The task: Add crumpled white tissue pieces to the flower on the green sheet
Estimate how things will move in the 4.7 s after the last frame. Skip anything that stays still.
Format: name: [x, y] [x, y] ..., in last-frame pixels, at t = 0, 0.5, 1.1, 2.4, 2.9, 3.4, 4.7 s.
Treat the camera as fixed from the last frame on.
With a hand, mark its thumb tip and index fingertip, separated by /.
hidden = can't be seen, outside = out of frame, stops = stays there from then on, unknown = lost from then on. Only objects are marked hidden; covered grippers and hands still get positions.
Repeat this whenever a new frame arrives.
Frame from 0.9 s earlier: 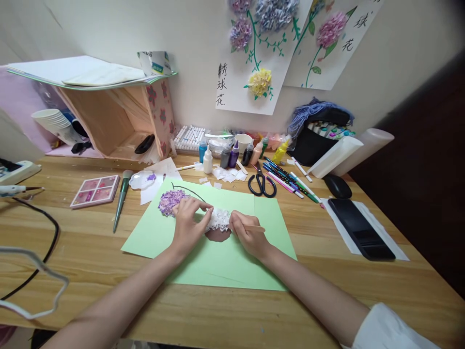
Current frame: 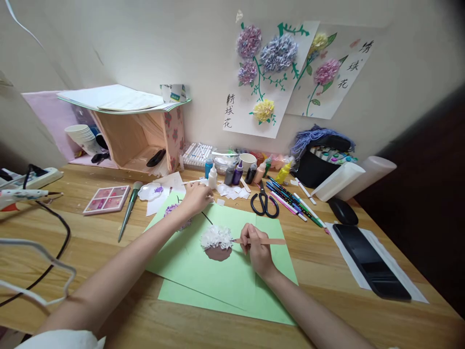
rose-gold tweezers: [260, 241] [260, 243] [265, 243] [259, 258] [254, 254] [252, 250] [248, 255]
small white tissue piece: hidden hidden [220, 199] [214, 223] [223, 239] [226, 247] [220, 244]
left hand: [212, 198]/[212, 198] [212, 193]/[213, 194] [221, 197]/[219, 200] [213, 222]/[209, 215] [220, 237]/[219, 231] [222, 245]/[226, 241] [201, 219]/[207, 216]
right hand: [249, 224]/[245, 245] [249, 226]/[244, 245] [251, 223]/[242, 229] [246, 241]/[238, 263] [238, 241]/[232, 257] [240, 236]/[234, 253] [233, 241]/[230, 257]

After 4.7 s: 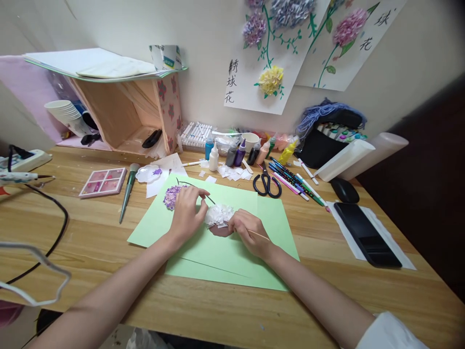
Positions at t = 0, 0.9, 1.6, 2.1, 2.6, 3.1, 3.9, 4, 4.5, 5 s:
rose-gold tweezers: [252, 232] [247, 228] [252, 228] [246, 222] [252, 225] [257, 210] [256, 203] [257, 203] [254, 222] [253, 212]
small white tissue piece: hidden hidden hidden hidden hidden [209, 179] [210, 172] [216, 183] [217, 215] [228, 219]
left hand: [203, 199]/[209, 196] [202, 200]/[208, 198] [201, 200]/[208, 198] [209, 206]/[213, 203] [211, 207]/[214, 204] [207, 179]/[207, 180] [211, 170]/[207, 175] [216, 181]/[212, 185] [217, 210]/[214, 211] [226, 226]/[223, 227]
right hand: [237, 219]/[233, 234] [232, 215]/[231, 232] [237, 212]/[232, 232] [230, 210]/[229, 229] [237, 210]/[232, 230] [248, 196]/[238, 221] [248, 191]/[247, 220] [249, 192]/[246, 219] [236, 213]/[234, 232] [237, 203]/[232, 220]

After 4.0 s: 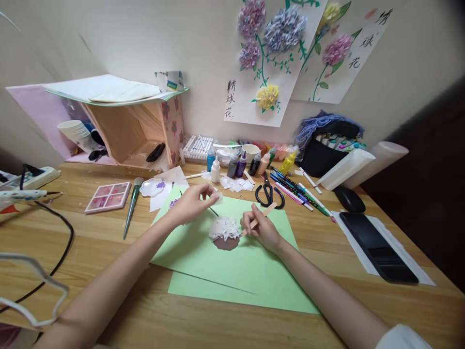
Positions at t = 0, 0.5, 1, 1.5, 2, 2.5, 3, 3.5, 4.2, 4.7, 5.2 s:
rose-gold tweezers: [260, 216] [259, 237] [256, 227] [257, 227] [258, 227] [269, 232] [261, 245] [256, 245] [256, 235] [256, 236] [254, 232]
small white tissue piece: [219, 197] [220, 231] [232, 233] [232, 238] [230, 242] [229, 241] [228, 238] [228, 238] [230, 233] stops
left hand: [218, 195]/[215, 199] [221, 225]/[218, 226] [230, 241]/[227, 242] [230, 238]/[226, 240] [226, 235]/[222, 238] [224, 232]/[222, 235] [222, 231]/[221, 232] [222, 227]/[220, 229] [212, 218]/[212, 225] stops
right hand: [252, 205]/[250, 233] [240, 228]/[239, 248] [240, 217]/[236, 234] [241, 217]/[237, 235] [241, 216]/[237, 234] [250, 218]/[244, 239] [240, 234]/[239, 250] [236, 234]/[238, 249] [236, 221]/[235, 241] [236, 224]/[236, 244] [236, 220]/[234, 238]

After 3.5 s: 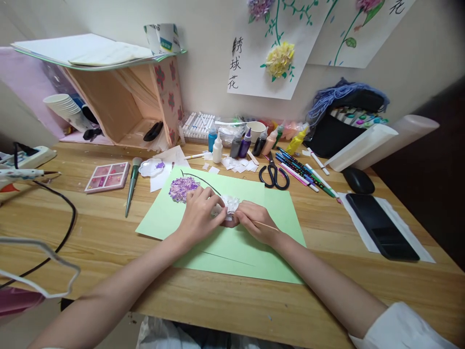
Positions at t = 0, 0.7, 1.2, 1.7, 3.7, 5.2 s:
rose-gold tweezers: [258, 223] [258, 213] [258, 215] [256, 210] hidden [263, 215]
small white tissue piece: hidden hidden hidden hidden [203, 154] [234, 224]
left hand: [223, 206]/[221, 208] [213, 197]/[213, 204] [214, 198]/[214, 205] [215, 199]/[215, 206] [202, 151]/[202, 153] [233, 223]/[234, 220]
right hand: [237, 212]/[239, 227] [238, 200]/[236, 219] [238, 203]/[237, 222] [238, 199]/[235, 217] unknown

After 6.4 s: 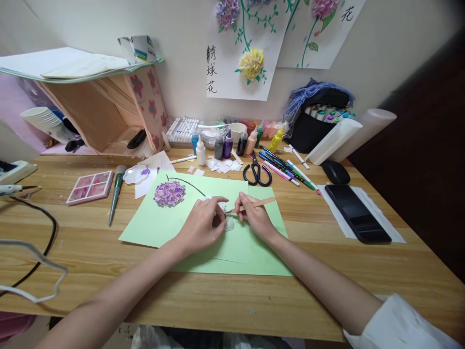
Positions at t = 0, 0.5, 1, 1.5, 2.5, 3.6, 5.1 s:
small white tissue piece: [229, 222] [226, 214] [224, 212] [225, 210] [229, 213] [224, 213] [224, 213]
left hand: [222, 221]/[230, 204] [223, 215]/[229, 202] [222, 221]/[230, 207] [224, 216]/[230, 204] [223, 212]/[228, 202] [204, 203]/[207, 201] [202, 203]/[206, 202]

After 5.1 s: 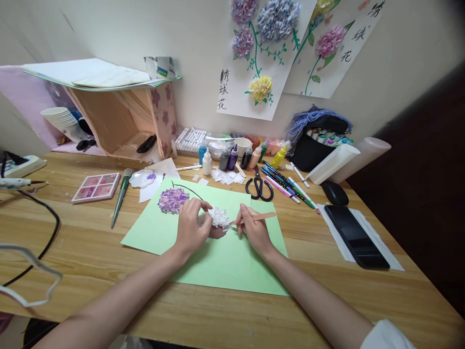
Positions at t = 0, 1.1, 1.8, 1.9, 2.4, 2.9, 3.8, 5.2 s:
rose-gold tweezers: [253, 218] [255, 227] [250, 224] [250, 224] [253, 224] [256, 215] [257, 213] [233, 188]
left hand: [206, 212]/[210, 212] [206, 212]/[210, 212] [205, 212]/[210, 213] [205, 213]/[210, 213] [206, 212]/[210, 212] [201, 188]/[204, 189] [233, 169]/[238, 167] unknown
right hand: [240, 206]/[236, 223] [241, 212]/[238, 231] [236, 212]/[234, 230] [236, 211]/[234, 229] [240, 209]/[236, 227] [248, 201]/[241, 219] [252, 198]/[242, 214] [225, 182]/[225, 181]

